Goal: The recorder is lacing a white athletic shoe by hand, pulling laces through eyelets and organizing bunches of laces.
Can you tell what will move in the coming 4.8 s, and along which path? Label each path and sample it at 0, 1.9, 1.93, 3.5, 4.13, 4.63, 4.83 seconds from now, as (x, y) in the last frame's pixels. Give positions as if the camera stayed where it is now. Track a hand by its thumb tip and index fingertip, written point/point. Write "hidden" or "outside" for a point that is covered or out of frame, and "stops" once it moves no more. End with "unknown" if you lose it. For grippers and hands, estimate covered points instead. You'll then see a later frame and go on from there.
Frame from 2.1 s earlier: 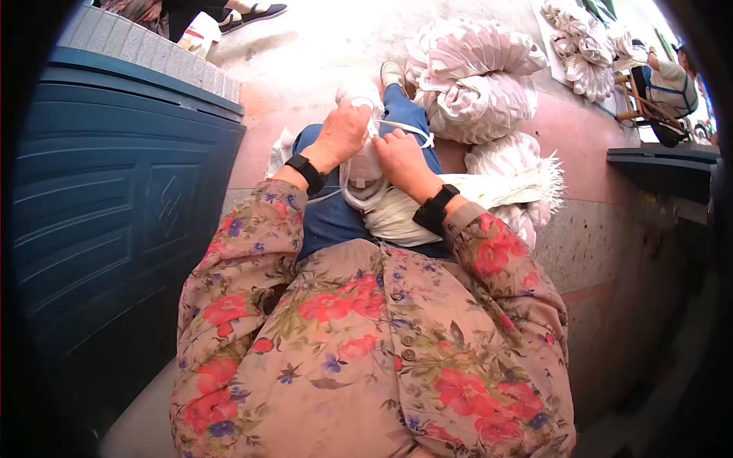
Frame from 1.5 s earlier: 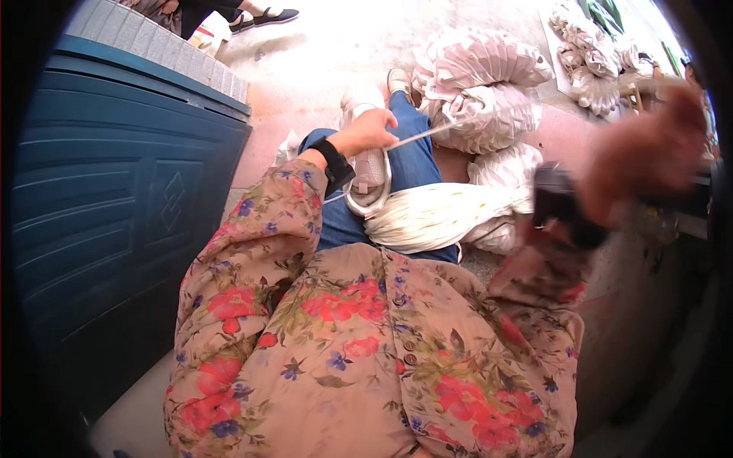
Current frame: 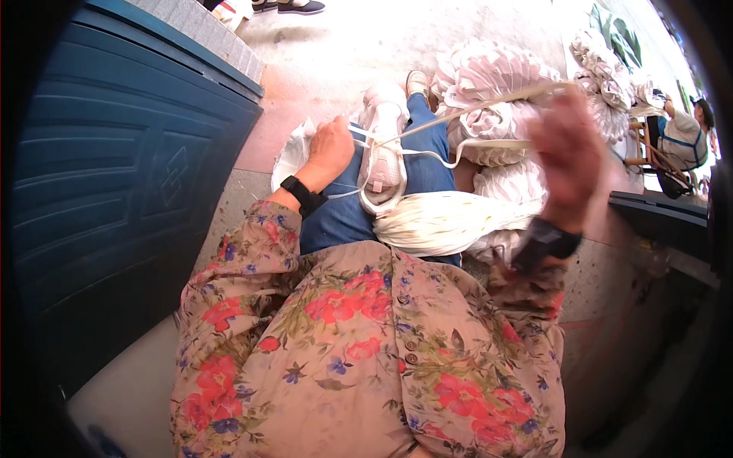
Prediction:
white shoelace: (412, 129) (399, 153) (399, 154) (394, 147) (403, 151) (398, 152) (394, 155)
left hand: (344, 131)/(343, 131) (381, 160)/(378, 158) (378, 160)/(375, 157) (384, 147)/(379, 147) (392, 161)/(389, 144) (387, 168)/(380, 167) (385, 175)/(380, 173)
right hand: (577, 102)/(567, 102) (411, 160)/(413, 163) (411, 160)/(414, 163) (405, 160)/(407, 143) (419, 147)/(421, 138) (420, 152)/(417, 154) (403, 162)/(402, 160)

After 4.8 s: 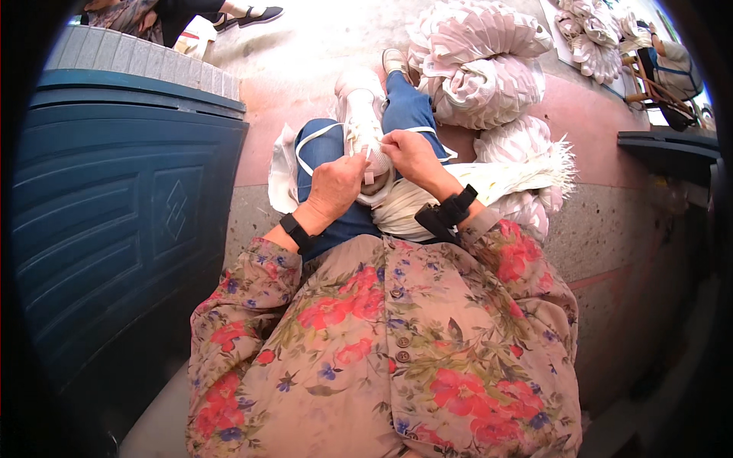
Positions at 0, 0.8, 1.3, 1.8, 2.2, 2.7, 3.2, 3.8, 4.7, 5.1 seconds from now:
white shoelace: (372, 142) (356, 135) (363, 137) (364, 141) (365, 142) (348, 143) (375, 134) (366, 130) (365, 143) (355, 143)
left hand: (366, 165)/(361, 165) (364, 158)/(369, 151) (352, 135)/(357, 133) (204, 132)/(216, 127) (176, 156)/(177, 160) (330, 144)/(332, 140) (368, 140)/(368, 134) (357, 131)/(352, 127) (336, 158)/(339, 152) (340, 148)/(337, 138)
right hand: (383, 147)/(384, 144) (373, 143)/(364, 131) (369, 139)/(365, 129) (492, 116)/(484, 109) (543, 148)/(546, 135) (373, 142)/(368, 134) (390, 136)/(390, 122) (375, 132)/(371, 122) (398, 157)/(397, 156) (376, 137)/(374, 129)

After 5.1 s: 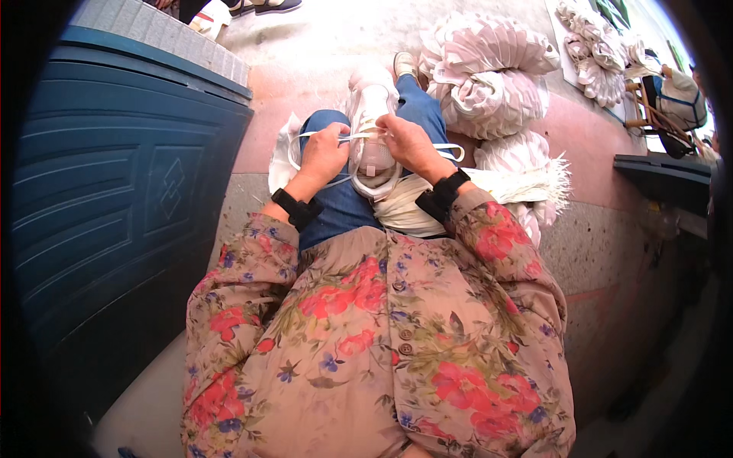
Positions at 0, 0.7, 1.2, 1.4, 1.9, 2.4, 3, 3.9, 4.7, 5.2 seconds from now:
white and pink shoe upper: (372, 135) (372, 134) (374, 133) (374, 133) (374, 133) (373, 130) (373, 116) (373, 143) (372, 134) (372, 134)
white shoelace: (363, 135) (364, 136) (367, 135) (372, 134) (373, 133) (373, 132) (401, 132) (462, 121) (366, 129) (369, 132)
left hand: (347, 139)/(345, 129) (327, 130)/(318, 138) (181, 91)/(185, 91) (298, 124)/(301, 120) (351, 141)/(345, 144) (362, 152)/(352, 149) (397, 124)/(406, 107) (395, 124)/(395, 105) (358, 133)/(347, 136) (359, 132)/(351, 132)
right hand: (385, 131)/(383, 124) (390, 119)/(393, 109) (405, 149)/(401, 146) (406, 145)/(403, 143) (402, 146)/(400, 146) (396, 151)/(403, 150) (397, 148)/(399, 145) (634, 95)/(631, 85) (386, 131)/(380, 124) (385, 132)/(382, 123)

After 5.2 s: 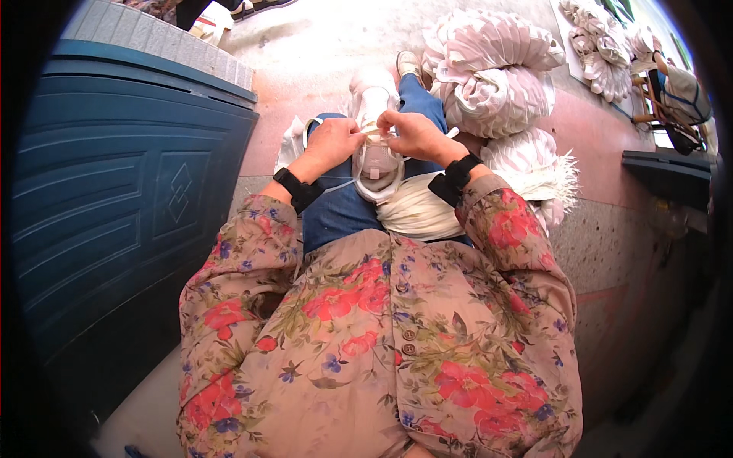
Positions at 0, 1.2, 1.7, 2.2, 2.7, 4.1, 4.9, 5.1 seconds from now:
white shoelace: (372, 135) (363, 138) (360, 130) (386, 122) (396, 131) (381, 144) (379, 144) (375, 138)
left hand: (362, 136)/(354, 136) (357, 141)/(350, 144) (345, 125)/(345, 126) (355, 121)/(351, 116) (291, 91)/(294, 96) (354, 153)/(350, 153) (361, 159)/(354, 158) (351, 156)/(347, 155)
right hand: (388, 136)/(385, 126) (376, 150)/(371, 148) (374, 156)/(378, 153) (531, 25)/(534, 55) (551, 57)/(540, 65) (419, 152)/(417, 154) (408, 161)/(408, 155) (405, 152)/(403, 146)

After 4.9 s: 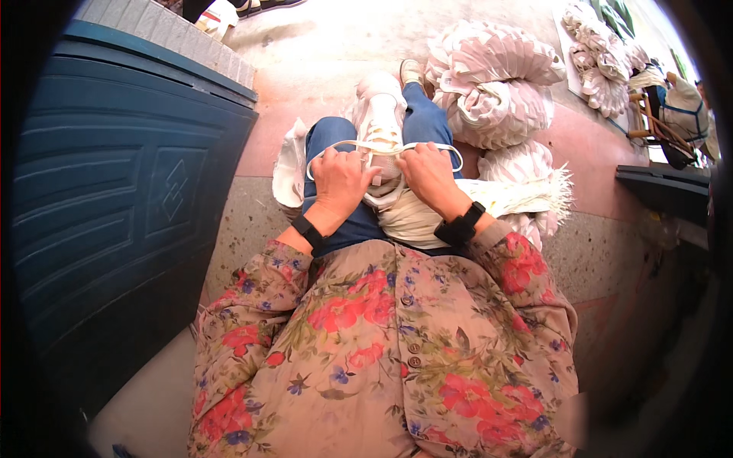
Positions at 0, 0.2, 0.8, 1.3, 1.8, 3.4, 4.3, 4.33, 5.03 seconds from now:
white and pink shoe upper: (381, 140) (379, 141) (386, 129) (398, 133) (398, 123) (336, 137) hidden hidden hidden
white shoelace: (381, 149) (378, 143) (377, 144) (372, 134) (376, 134) (420, 143) (423, 131) (423, 131) hidden
white and pink shoe upper: hidden hidden hidden hidden (295, 155) (268, 149) (379, 155) (379, 155) (367, 150)
left hand: (363, 163)/(356, 162) (353, 160)/(349, 158) (375, 165)/(375, 166) (361, 121)/(368, 114) (271, 155)/(280, 144) (275, 172)/(277, 170) (348, 202)/(353, 181) (348, 205)/(354, 185) (361, 177)/(348, 156)
right hand: (409, 167)/(410, 161) (407, 159)/(406, 152) (398, 160)/(399, 157) (396, 121)/(398, 122) (403, 138)/(402, 139) (352, 159)/(345, 142) (411, 161)/(389, 171) (412, 161)/(389, 170) (397, 155)/(405, 143)

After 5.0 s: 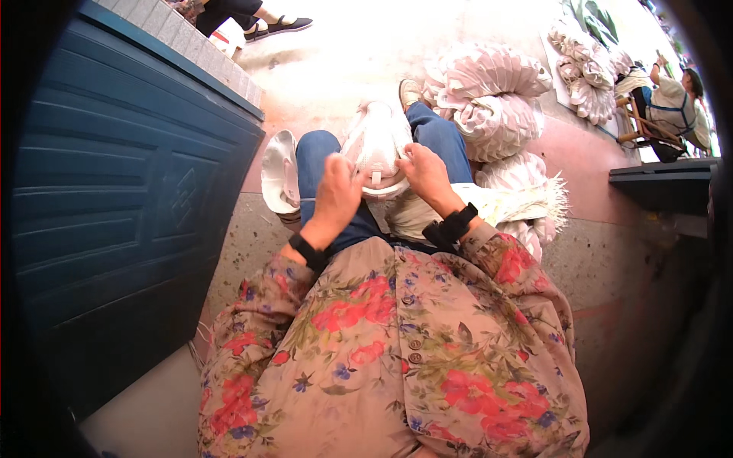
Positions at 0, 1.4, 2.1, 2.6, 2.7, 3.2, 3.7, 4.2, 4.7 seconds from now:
white and pink shoe upper: (377, 149) (397, 134) (397, 134) (397, 134) (397, 134) (397, 134) (389, 145) (387, 149) (383, 153)
white shoelace: hidden (425, 185) (436, 144) (413, 160) (395, 158) (394, 138) (386, 137) (375, 134) (375, 134)
left hand: (369, 181)/(357, 161) (418, 186)/(417, 184) (435, 149)/(433, 155) (381, 158)/(373, 166) (393, 166)/(383, 171) (378, 139)/(374, 134) (380, 137)/(374, 136) (375, 140)/(369, 131) (199, 124)/(202, 126)
right hand: (400, 161)/(407, 151) (434, 185)/(432, 181) (447, 144)/(447, 141) (444, 158)/(439, 151) (403, 162)/(397, 160) (399, 133)/(399, 139) (393, 135)/(396, 139) (387, 136)/(382, 129) (437, 152)/(439, 143)

